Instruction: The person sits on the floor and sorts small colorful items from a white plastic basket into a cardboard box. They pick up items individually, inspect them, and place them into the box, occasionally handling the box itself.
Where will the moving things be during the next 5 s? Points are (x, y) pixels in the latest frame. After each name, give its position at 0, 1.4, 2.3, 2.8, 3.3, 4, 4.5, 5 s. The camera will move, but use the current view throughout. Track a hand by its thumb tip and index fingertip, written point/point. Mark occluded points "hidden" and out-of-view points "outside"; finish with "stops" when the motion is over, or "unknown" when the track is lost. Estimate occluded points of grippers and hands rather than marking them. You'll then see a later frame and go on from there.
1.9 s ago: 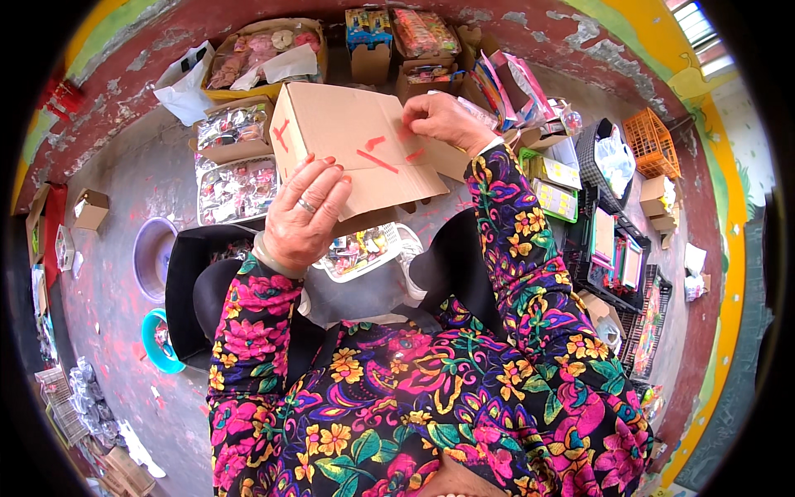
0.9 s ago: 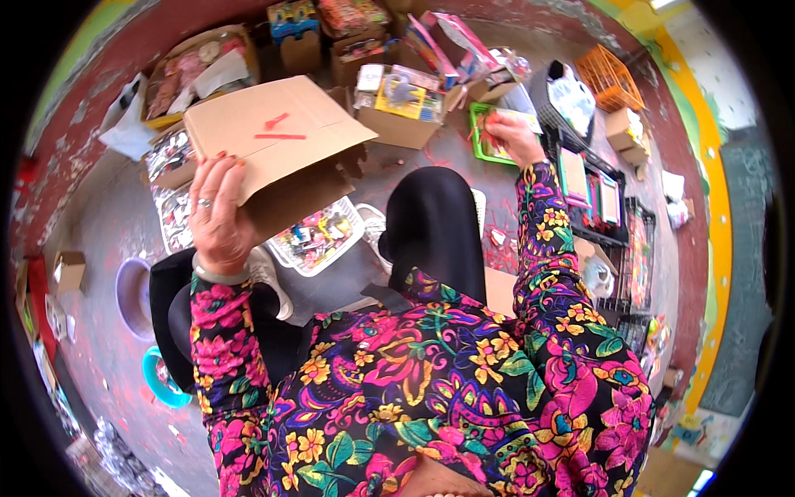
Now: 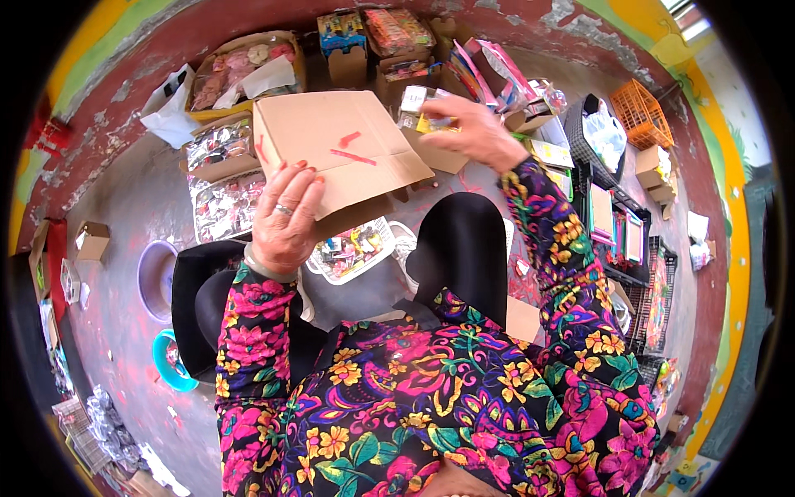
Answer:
open brown cardboard box: (338, 152) (320, 168) (305, 195) (311, 197) (308, 202) (316, 196) stops
left hand: (308, 204)/(320, 180) (347, 219)/(358, 192) (370, 228)/(371, 220) (374, 233)/(374, 226) (375, 235)/(374, 228) (376, 240)/(375, 233) stops
right hand: (436, 139)/(432, 113) (557, 173)/(559, 171) (314, 177)/(318, 166) (326, 171)/(326, 162) (322, 203)/(318, 200) (439, 120)/(439, 119) (363, 154)/(366, 148) (336, 188)/(339, 183)

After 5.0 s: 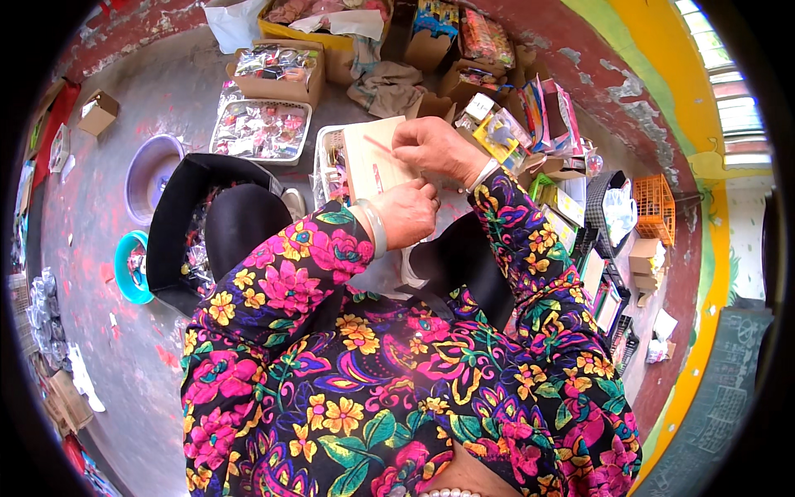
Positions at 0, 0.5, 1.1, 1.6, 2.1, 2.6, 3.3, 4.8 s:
open brown cardboard box: (376, 159) (376, 168) (381, 166) (375, 162) (381, 167) (373, 169) (376, 168) (433, 103)
left hand: (416, 223)/(417, 214) (421, 231)/(420, 222) (416, 231)/(415, 221) (412, 244)/(412, 234) (412, 237)/(412, 226) (410, 247)/(413, 234) (410, 229)/(409, 220) (361, 103)/(364, 95)
right hand: (402, 154)/(404, 151) (387, 180)/(380, 176) (416, 157)/(415, 153) (389, 199)/(383, 198) (491, 145)/(495, 142) (397, 191)/(390, 186) (445, 163)/(446, 156) (491, 129)/(488, 129)

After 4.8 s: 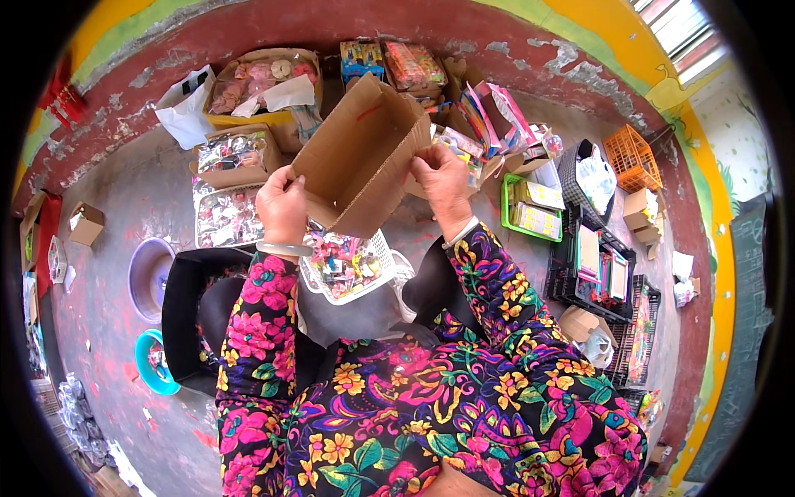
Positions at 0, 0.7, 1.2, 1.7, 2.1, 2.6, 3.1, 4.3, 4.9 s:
open brown cardboard box: (360, 155) (369, 155) (357, 151) (363, 158) (371, 171) (366, 180) (366, 185) (372, 167) (316, 196)
thin red strip: (370, 111) (370, 106) (370, 102) (376, 110) (389, 112) (405, 114) (421, 116) hidden hidden
left hand: (300, 177)/(300, 168) (298, 175)/(295, 162) (292, 174)/(290, 162) (297, 175)/(298, 164) (305, 178)/(307, 166) (317, 180)/(325, 163) (313, 182)/(321, 166) (313, 176)/(311, 164) (277, 188)/(256, 179)
right hand: (419, 158)/(418, 159) (445, 150)/(445, 145) (454, 151)/(456, 147) (446, 156)/(450, 155) (542, 190)/(547, 188) (395, 132)/(390, 131) (411, 133)/(410, 137) (410, 178)/(397, 174) (351, 157)/(352, 159)

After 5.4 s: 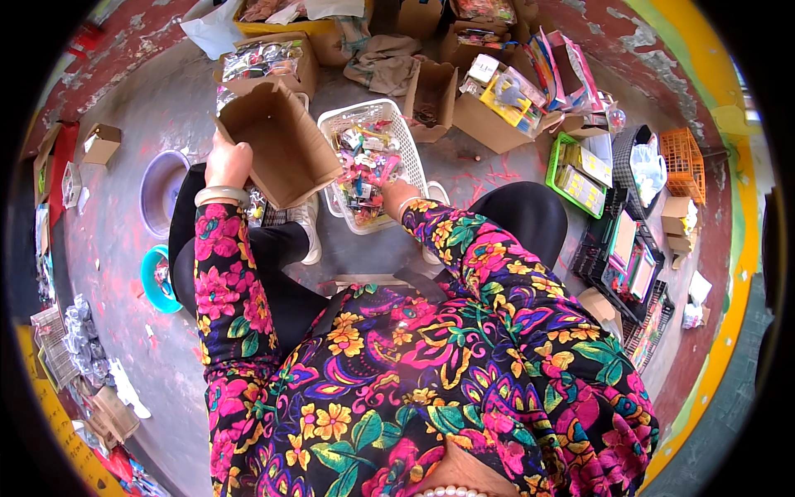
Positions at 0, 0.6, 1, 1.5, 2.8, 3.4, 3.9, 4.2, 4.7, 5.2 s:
open brown cardboard box: (278, 143) (266, 134) (282, 102) (290, 131) (344, 217) (351, 235) stops
white plastic basket of colorful items: (371, 164) (373, 165) (386, 175) stops
white trinket in clear packet: hidden hidden hidden hidden (361, 159) (342, 252) stops
pink trinket in clear packet: hidden hidden hidden hidden hidden hidden (402, 167) (397, 161) (340, 231) (351, 236)
left hand: (239, 143)/(221, 130) (225, 142)/(217, 131) (233, 116)/(223, 109) (248, 132)/(236, 124) (311, 219)/(293, 207) (319, 242)/(299, 228) (321, 244)/(303, 228) (320, 235)/(303, 221) (319, 229)/(303, 217) (322, 238)/(302, 223)
right hand: (390, 197)/(393, 195) (417, 176)/(419, 176) (427, 190)/(429, 190) (428, 174)/(433, 173) (374, 163)/(372, 164) (413, 175)/(417, 171) (399, 178)/(401, 178) (394, 165)/(395, 161) (353, 220)/(350, 216) (384, 182)/(392, 172)

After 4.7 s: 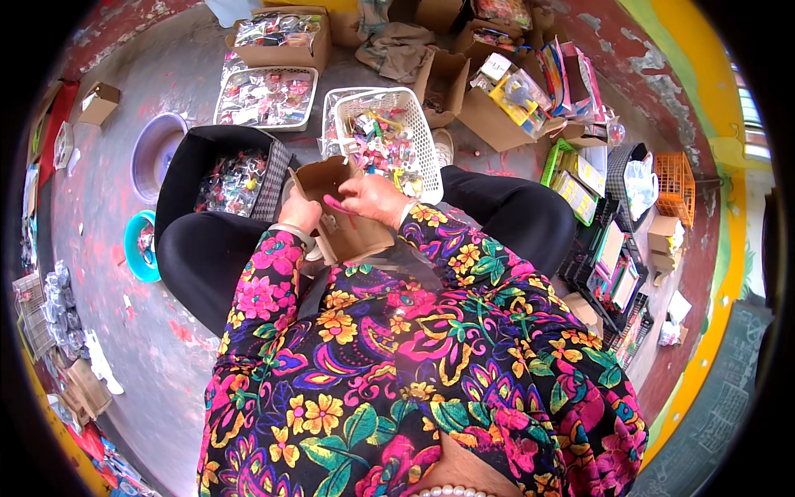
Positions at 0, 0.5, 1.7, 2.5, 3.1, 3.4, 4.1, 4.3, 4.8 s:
open brown cardboard box: (344, 214) (343, 212) (334, 200) stops
white trinket in clear packet: (330, 225) (331, 225) (320, 213) (322, 210) (322, 209) (321, 209) hidden hidden hidden
pale pink trinket: hidden hidden hidden hidden (401, 150) (397, 143) (331, 208) (322, 209) (320, 209)
left hand: (312, 201)/(297, 188) (315, 209)/(296, 194) (302, 196)/(285, 182) (302, 196)/(288, 184) (304, 196)/(286, 180) (305, 196)/(285, 179) (304, 197)/(282, 174) (303, 197)/(288, 181) (304, 201)/(289, 184)
right hand: (349, 193)/(347, 189) (381, 163)/(390, 154) (372, 172)/(370, 175) (407, 188)/(412, 179) (411, 155)/(398, 140) (406, 150)/(397, 134) (338, 204)/(336, 193) (370, 158)/(368, 155) (400, 176)/(399, 168)

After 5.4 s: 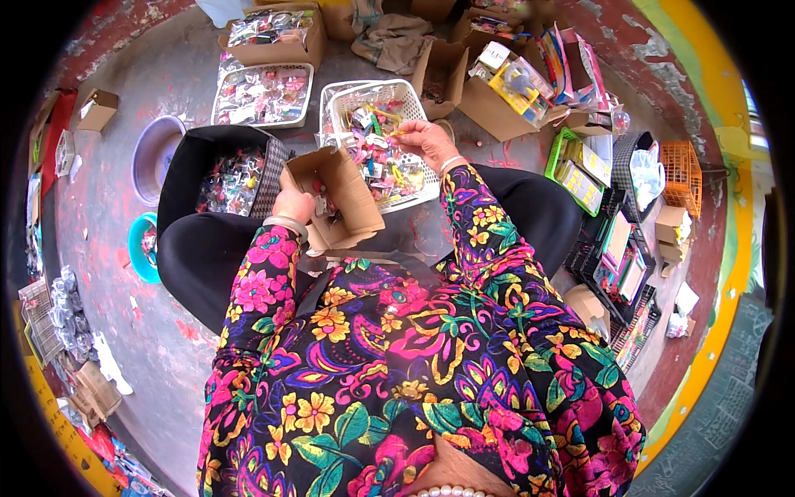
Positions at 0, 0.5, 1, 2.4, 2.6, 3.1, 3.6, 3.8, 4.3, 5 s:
yellow trinket in clear packet: (386, 119) (385, 119) (330, 211) (332, 219) stops
right hand: (402, 138)/(401, 130) (397, 140)/(395, 131) (353, 179)/(345, 175) (398, 153)/(391, 148) (395, 145)/(388, 140) (402, 143)/(400, 138) (411, 170)/(412, 166) (410, 179)/(412, 167) (405, 173)/(408, 179) (398, 152)/(397, 155)

